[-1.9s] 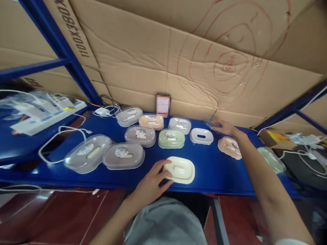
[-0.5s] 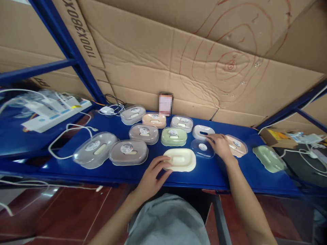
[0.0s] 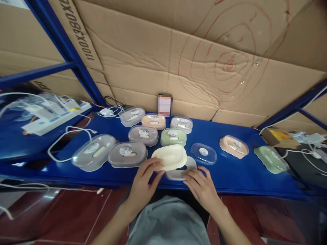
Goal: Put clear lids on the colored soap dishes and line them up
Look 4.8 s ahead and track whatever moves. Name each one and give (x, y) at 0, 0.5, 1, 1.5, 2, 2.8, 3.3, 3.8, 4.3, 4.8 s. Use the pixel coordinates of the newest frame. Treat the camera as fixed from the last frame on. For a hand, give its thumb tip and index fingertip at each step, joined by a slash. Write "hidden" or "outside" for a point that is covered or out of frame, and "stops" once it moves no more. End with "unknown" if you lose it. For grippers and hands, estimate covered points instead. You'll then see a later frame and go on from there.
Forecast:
cream soap dish base: (170, 157) (167, 174) hidden hidden hidden hidden hidden hidden hidden hidden
white slotted soap tray: (182, 170) (180, 166) (175, 169) (179, 168) (177, 169) (216, 130) stops
clear lid with sticker: (204, 153) (204, 153) (207, 147) (178, 167) (176, 168) (217, 129) stops
peach slotted soap tray: (234, 146) (234, 146) (234, 146) (234, 146) (234, 146) (229, 152) (191, 160) (188, 169) (183, 163) (174, 142)
clear lid with sticker: (235, 144) (235, 144) (235, 144) (235, 144) (235, 144) (231, 151) (193, 157) (199, 157) (205, 156) (210, 163)
green slotted soap tray: (174, 137) (174, 137) (174, 137) (174, 137) (174, 137) (175, 137) (201, 139) stops
clear lid with sticker: (173, 135) (173, 135) (173, 135) (173, 135) (173, 135) (175, 135) (201, 136) stops
left hand: (159, 171)/(162, 168) (164, 180)/(168, 168) (165, 182)/(171, 170) (170, 180)/(167, 154) (170, 181)/(169, 158) (173, 154)/(174, 142) (187, 173)/(191, 153) (175, 180)/(181, 171) (182, 175)/(186, 170) (174, 150)/(180, 146)
right hand: (186, 182)/(182, 176) (186, 180)/(180, 172) (205, 159)/(207, 148) (189, 180)/(179, 170) (185, 181)/(177, 173) (229, 159)/(232, 148) (194, 171)/(193, 156) (203, 170)/(202, 158) (210, 162)/(207, 152) (202, 138)/(198, 133)

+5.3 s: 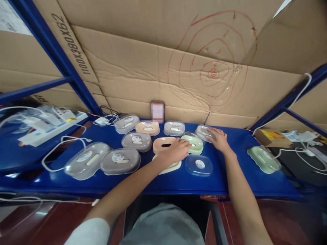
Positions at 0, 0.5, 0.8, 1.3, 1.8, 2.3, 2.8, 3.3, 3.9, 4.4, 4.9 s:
green slotted soap tray: (193, 144) (195, 138) (191, 143) (191, 143) (191, 143) (187, 145) (190, 140) (186, 143) stops
white slotted soap tray: (174, 129) (174, 129) (174, 129) (184, 130) (184, 130) (186, 128) (179, 129) stops
clear lid with sticker: (174, 127) (174, 127) (178, 126) (189, 124) (189, 124) (189, 124) hidden hidden hidden hidden hidden
gray slotted soap tray: (121, 162) (121, 162) (121, 162) (121, 162) (121, 162) (121, 162) (130, 162) (138, 169) (152, 173) (165, 156) (186, 131)
clear lid with sticker: (119, 159) (119, 159) (119, 159) (119, 159) (119, 159) (119, 159) (128, 159) (138, 167) (179, 125) (166, 127) (166, 127)
cream soap dish base: hidden hidden hidden hidden hidden hidden hidden hidden (157, 186) (164, 174) (170, 164)
left hand: (189, 153)/(191, 150) (187, 140)/(191, 139) (175, 132)/(180, 126) (184, 134)/(184, 131) (180, 137)/(185, 132) (183, 128)/(187, 125) (134, 151)/(149, 141) (132, 175)/(137, 161) (149, 186)/(153, 180) (150, 186)/(152, 173) (163, 175)/(166, 171)
right hand: (208, 135)/(207, 130) (207, 136)/(202, 132) (207, 138)/(204, 133) (212, 132)/(208, 130) (207, 137)/(204, 134) (186, 152)/(184, 146) (193, 142)/(186, 137) (143, 176)/(137, 161) (183, 135)/(182, 125) (172, 170)/(166, 160) (190, 140)/(186, 135)

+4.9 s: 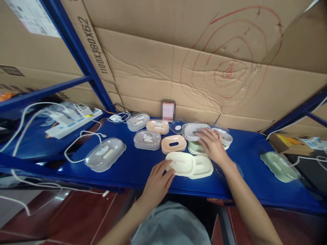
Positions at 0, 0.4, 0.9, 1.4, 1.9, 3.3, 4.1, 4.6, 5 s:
clear lid with sticker: (229, 171) (225, 169) (242, 159) (216, 125) hidden hidden hidden hidden hidden
gray slotted soap tray: (197, 131) (205, 134) stops
cream soap dish base: (180, 163) (189, 148) (201, 123) (201, 123) (201, 123) hidden hidden hidden hidden
gray slotted soap tray: (147, 140) (147, 140) (147, 140) (149, 148) (150, 151) (190, 124) (195, 126) (195, 129) (195, 129)
clear lid with sticker: (148, 137) (148, 137) (148, 137) (149, 144) (154, 131) hidden hidden hidden hidden
cream soap dish base: hidden hidden hidden hidden hidden (186, 137) (181, 134) (199, 119) (205, 121)
peach slotted soap tray: (157, 127) (157, 127) (157, 127) (157, 127) (157, 127) (157, 127) (157, 127) (157, 127) (156, 139)
clear lid with sticker: (157, 124) (157, 124) (157, 124) (157, 124) (157, 124) (157, 124) (157, 124) (157, 124) (155, 136)
left hand: (172, 174)/(176, 171) (185, 155)/(187, 155) (186, 133)/(189, 127) (153, 153)/(156, 141) (160, 137)/(159, 124) (185, 141)/(179, 126) (177, 137)/(171, 126) (165, 134)/(165, 123) (153, 139)/(155, 135)
right hand: (201, 141)/(196, 135) (220, 173)/(221, 160) (250, 156)/(249, 154) (212, 122)/(211, 120) (149, 164)/(148, 149) (198, 119)/(196, 122) (198, 134)/(195, 127) (199, 128)/(197, 123) (180, 140)/(176, 133)

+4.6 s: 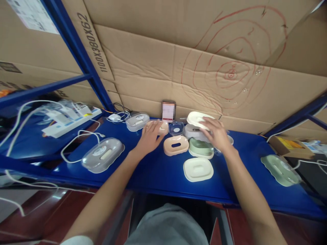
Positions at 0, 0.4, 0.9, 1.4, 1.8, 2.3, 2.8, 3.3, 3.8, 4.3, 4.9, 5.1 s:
peach slotted soap tray: (157, 128) (155, 140) (152, 144) (166, 131) stops
clear lid with sticker: (157, 125) (154, 137) (149, 134) stops
gray slotted soap tray: (103, 155) (103, 155) (103, 155) (122, 156) (123, 158) (135, 150) (174, 149) (176, 151) (174, 151) (176, 151) stops
clear lid with sticker: (101, 151) (101, 151) (101, 151) (120, 151) (115, 142) (110, 145) (128, 144) stops
cream soap dish base: hidden hidden hidden hidden hidden (123, 160) (123, 160) (123, 160) (123, 160) (123, 160) (131, 156) (131, 155)
clear lid with sticker: (138, 120) (138, 120) (138, 120) (138, 120) (138, 120) (138, 120) (138, 122) (143, 122) (144, 122) (145, 123) hidden hidden
green slotted soap tray: (281, 170) (281, 170) (281, 170) (281, 170) (281, 170) (281, 170) (281, 170) (281, 170) (281, 170) (281, 170) (272, 169) (252, 167)
clear lid with sticker: (283, 168) (283, 168) (283, 168) (283, 168) (283, 168) (283, 168) (283, 168) (283, 168) (283, 168) (283, 168) (274, 166) (254, 164)
left hand: (165, 135)/(165, 124) (153, 140)/(154, 136) (137, 144)/(141, 136) (118, 154)/(116, 146) (118, 143)/(117, 137) (117, 149)/(115, 141) (136, 127)/(134, 119) (139, 123)/(139, 119) (143, 128)/(143, 125) (142, 128)/(143, 124) (142, 166)/(146, 160) (141, 167)/(146, 164)
right hand: (200, 130)/(197, 125) (180, 142)/(176, 135) (151, 153)/(150, 149) (163, 139)/(155, 136) (127, 169)/(119, 163) (135, 164)/(134, 158) (181, 154)/(165, 149) (178, 155)/(168, 153) (175, 156)/(168, 153) (178, 156)/(170, 153) (268, 172)/(278, 164) (258, 173)/(260, 166)

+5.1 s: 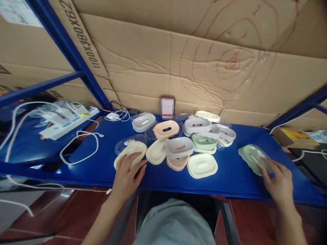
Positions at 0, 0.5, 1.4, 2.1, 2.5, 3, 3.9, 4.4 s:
peach slotted soap tray: (177, 162) (177, 162) (172, 171) (153, 157) (140, 136) stops
cream soap dish base: (202, 165) (202, 165) (203, 167) (210, 166) (202, 170) (201, 177) (187, 171) hidden
gray slotted soap tray: (179, 147) (179, 147) (179, 155) (179, 149) (182, 151) (182, 150) (187, 171) (182, 176)
green slotted soap tray: (255, 160) (238, 159) (243, 131) stops
clear lid with sticker: (258, 157) (247, 146) stops
cream soap dish base: hidden hidden (234, 165) (234, 165) (234, 165) (234, 165) (234, 165) (213, 169)
left hand: (143, 165)/(147, 161) (164, 180)/(170, 178) (170, 178)/(171, 172) (147, 169)/(148, 168) (140, 147)/(140, 144) (176, 160)/(182, 158) (178, 184)/(183, 179) (172, 189)/(175, 182)
right hand: (262, 166)/(263, 158) (235, 166)/(237, 158) (219, 175)/(215, 164) (187, 167)/(185, 158) (200, 169)/(193, 161) (208, 191)/(206, 174) (209, 181)/(205, 167) (218, 185)/(215, 174)

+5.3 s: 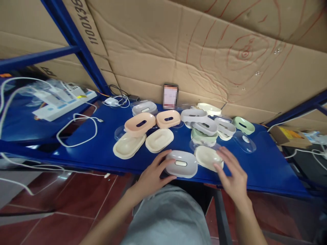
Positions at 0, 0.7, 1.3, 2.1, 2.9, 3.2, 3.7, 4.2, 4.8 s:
gray slotted soap tray: (206, 126) (206, 126) (206, 126) (206, 126) (193, 154) (182, 162) (182, 164) (183, 167) (182, 167)
gray slotted soap tray: (181, 163) (181, 166) (183, 169) (266, 162) (268, 167) stops
clear lid with sticker: (245, 142) (245, 142) (245, 142) (245, 142) (245, 142) (245, 142) (241, 142) (209, 171) (183, 165)
cream soap dish base: (208, 158) (208, 158) (208, 158) (197, 165) (180, 165) (181, 163) (182, 164) (183, 166) hidden
clear lid with sticker: (205, 148) (180, 163) (182, 166) (269, 160) (270, 163) stops
left hand: (173, 175)/(175, 161) (173, 178)/(174, 161) (174, 181)/(173, 157) (189, 174)/(191, 172) (172, 173)/(175, 157) (173, 175)/(178, 166) (172, 174)/(178, 168) (172, 177)/(176, 160) (172, 178)/(176, 157)
right hand: (215, 164)/(215, 152) (187, 180)/(185, 167) (187, 179)/(186, 162) (254, 163)/(274, 156) (202, 168)/(199, 161) (188, 181)/(181, 170) (232, 141)/(240, 137) (211, 179)/(211, 166) (192, 179)/(183, 172)

